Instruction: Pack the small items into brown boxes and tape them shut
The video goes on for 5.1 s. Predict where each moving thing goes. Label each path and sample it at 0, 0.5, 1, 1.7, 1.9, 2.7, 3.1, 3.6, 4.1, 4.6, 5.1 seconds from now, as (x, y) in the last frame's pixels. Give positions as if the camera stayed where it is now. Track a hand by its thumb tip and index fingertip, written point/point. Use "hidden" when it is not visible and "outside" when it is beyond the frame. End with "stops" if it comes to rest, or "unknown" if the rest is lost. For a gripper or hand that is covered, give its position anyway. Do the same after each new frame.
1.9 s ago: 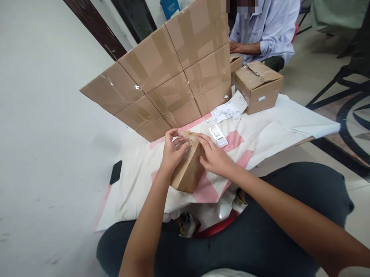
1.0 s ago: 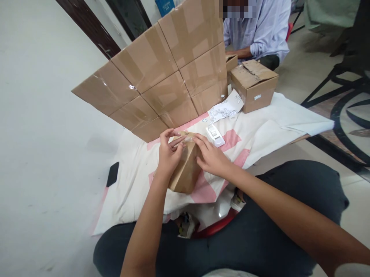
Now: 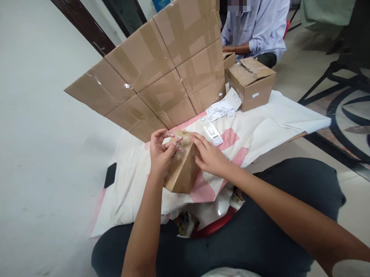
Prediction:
long taped brown cardboard box: (183, 164) (183, 164) (183, 163) (183, 164) (183, 163) (182, 162) (182, 164) (183, 167) (170, 172) (160, 168) (158, 170)
strip of clear tape: (176, 140) (177, 141) (179, 141) (178, 141) (178, 142) (178, 141) (179, 156) stops
left hand: (179, 142)/(167, 132) (180, 142)/(169, 134) (180, 141)/(168, 134) (173, 139)/(167, 134) (171, 139)/(168, 137) (171, 139)/(170, 136) (172, 138)/(174, 143) (188, 146)/(180, 134) (175, 175)/(179, 150) (173, 176)/(174, 151) (168, 176)/(173, 154)
right hand: (198, 156)/(188, 138) (197, 156)/(188, 139) (197, 155)/(187, 145) (197, 156)/(188, 144) (197, 156)/(187, 144) (196, 157)/(187, 145) (196, 158)/(187, 145) (203, 151)/(195, 138) (224, 105)/(220, 105) (214, 114)/(209, 114) (215, 113)/(215, 113)

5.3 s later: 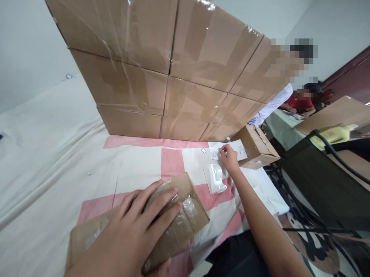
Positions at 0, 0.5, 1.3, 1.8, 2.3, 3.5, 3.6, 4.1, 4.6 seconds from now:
long taped brown cardboard box: (140, 229) (140, 233) (138, 233) (138, 233) (137, 230) (139, 229) (140, 230) (151, 221) (151, 221)
small blue-edged label sticker: hidden hidden hidden (232, 155) (233, 154) (225, 163) (224, 168) (218, 232) (216, 261)
small white sticker backing paper: hidden hidden hidden hidden (233, 154) (225, 163) (224, 168) (218, 232) (213, 261)
left hand: (156, 243)/(180, 207) (156, 244)/(183, 208) (157, 244)/(181, 206) (158, 247)/(181, 209) (159, 244)/(181, 208) (160, 244)/(181, 208) (162, 242)/(181, 208) (189, 254)/(195, 224) (204, 261)/(201, 275)
right hand: (221, 150)/(221, 150) (227, 153)/(228, 149) (223, 152)/(227, 155) (229, 155)/(229, 153) (231, 157)/(232, 151) (226, 159)/(229, 155) (227, 162)/(226, 158) (229, 229)/(216, 210) (228, 270)/(220, 242)

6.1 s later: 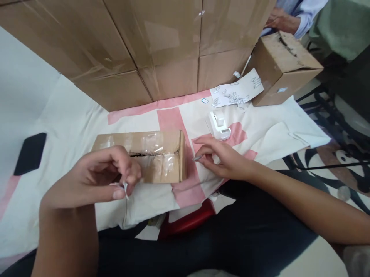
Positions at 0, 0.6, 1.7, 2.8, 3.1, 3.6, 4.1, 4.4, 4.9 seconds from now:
long taped brown cardboard box: (140, 157) (140, 157) (140, 157) (256, 73) (335, 128) (300, 103) (291, 84) stops
small blue-edged label sticker: (197, 158) (189, 158) (183, 150) hidden hidden hidden hidden hidden (296, 113)
small white sticker backing paper: (123, 189) (126, 193) (127, 200) (165, 164) (164, 147) (166, 153) (166, 151) (166, 149) (162, 144)
left hand: (135, 183)/(126, 178) (133, 191)/(130, 186) (134, 200)/(133, 193) (164, 170)/(165, 164) (168, 150)/(167, 147) (169, 155)/(170, 156) (172, 153)/(173, 153) (169, 148)/(171, 148) (165, 148)/(169, 143)
right hand: (201, 160)/(193, 143) (191, 160)/(183, 143) (182, 150)/(185, 141) (285, 152)/outside (317, 152)/outside (285, 121)/(340, 108) (283, 101)/(346, 79) (280, 98)/(327, 67) (169, 149)/(162, 143)

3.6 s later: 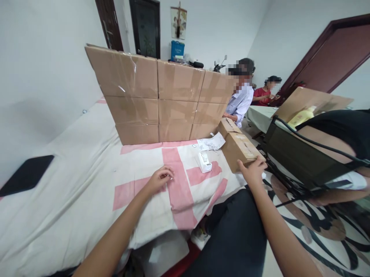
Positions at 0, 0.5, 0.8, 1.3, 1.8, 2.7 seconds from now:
long taped brown cardboard box: (242, 152) (239, 141) stops
small white sticker backing paper: (170, 176) (170, 175) (170, 174) (168, 170) (181, 166) (204, 141)
left hand: (173, 177)/(172, 179) (175, 176)/(173, 178) (174, 172)/(173, 174) (171, 172)/(173, 169) (168, 170)/(172, 159) (167, 170)/(171, 161)
right hand: (237, 161)/(258, 156) (234, 150)/(253, 144) (230, 148)/(243, 139) (173, 173)/(168, 169) (178, 163)/(177, 163) (204, 143)/(205, 142)

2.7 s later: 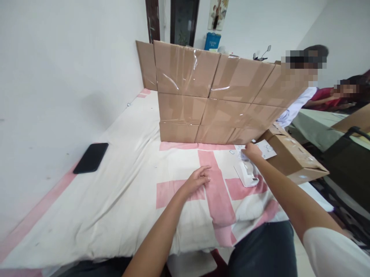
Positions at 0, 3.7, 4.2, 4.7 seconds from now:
open brown cardboard box: hidden (142, 86) (170, 115) (214, 160)
right hand: (244, 151)/(245, 149) (110, 90)/(112, 90) unknown

